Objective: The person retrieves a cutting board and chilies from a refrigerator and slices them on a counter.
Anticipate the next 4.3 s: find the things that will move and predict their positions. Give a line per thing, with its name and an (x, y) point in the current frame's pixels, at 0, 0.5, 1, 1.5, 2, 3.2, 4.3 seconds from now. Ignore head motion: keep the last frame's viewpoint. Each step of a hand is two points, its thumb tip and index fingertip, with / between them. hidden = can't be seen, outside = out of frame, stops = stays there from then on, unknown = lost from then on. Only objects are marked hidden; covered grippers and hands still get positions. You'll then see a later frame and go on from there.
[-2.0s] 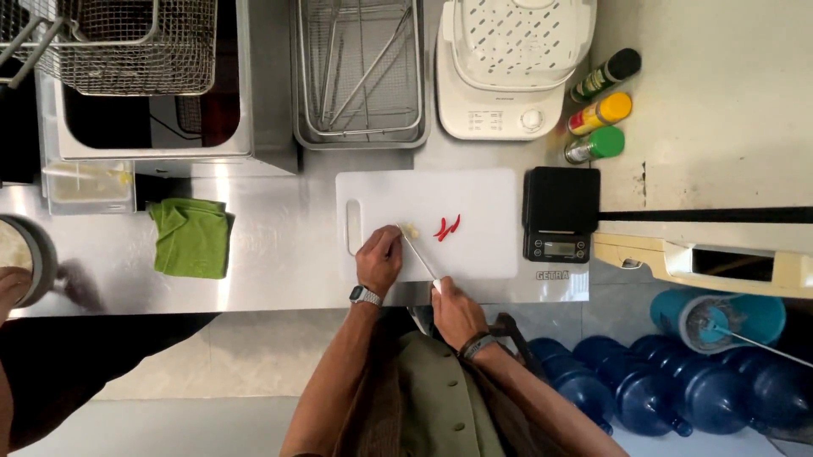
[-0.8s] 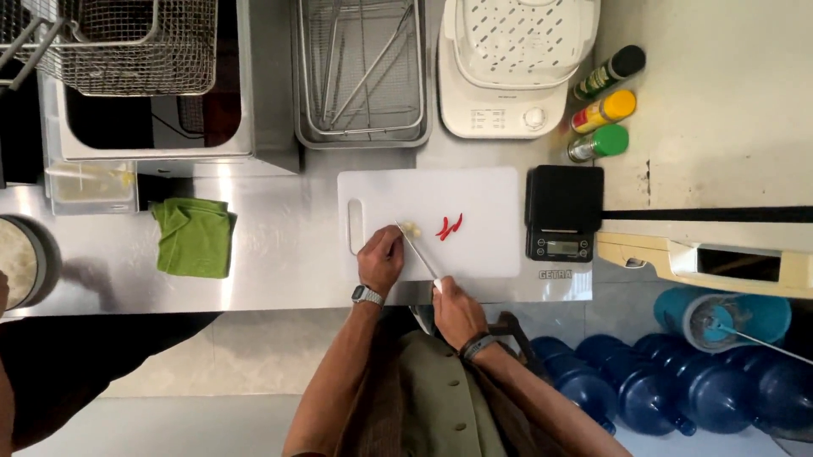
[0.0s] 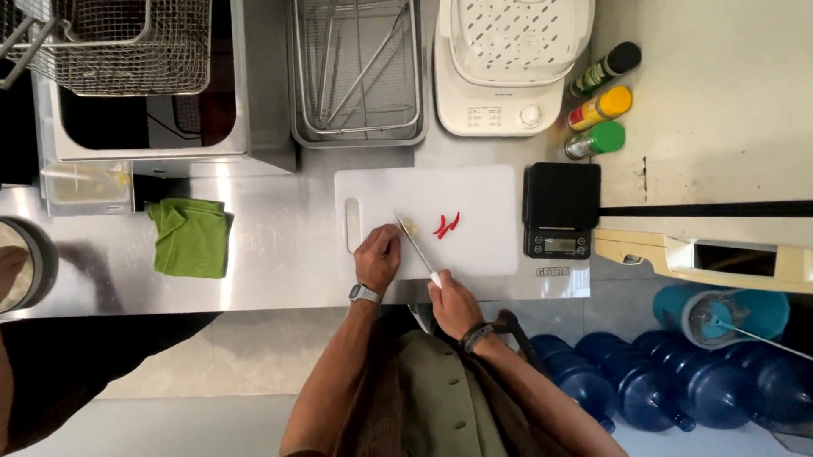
left hand: (395, 232)/(400, 235) (395, 233)/(400, 236) (395, 233)/(400, 235) (395, 233)/(399, 236) (395, 233)/(399, 235) (396, 233)/(399, 236) (405, 258)/(413, 239)
right hand: (431, 284)/(438, 286) (435, 292)/(444, 289) (435, 290)/(444, 289) (428, 282)/(438, 280) (436, 291)/(445, 291) (431, 285)/(441, 285) (446, 286)/(457, 284)

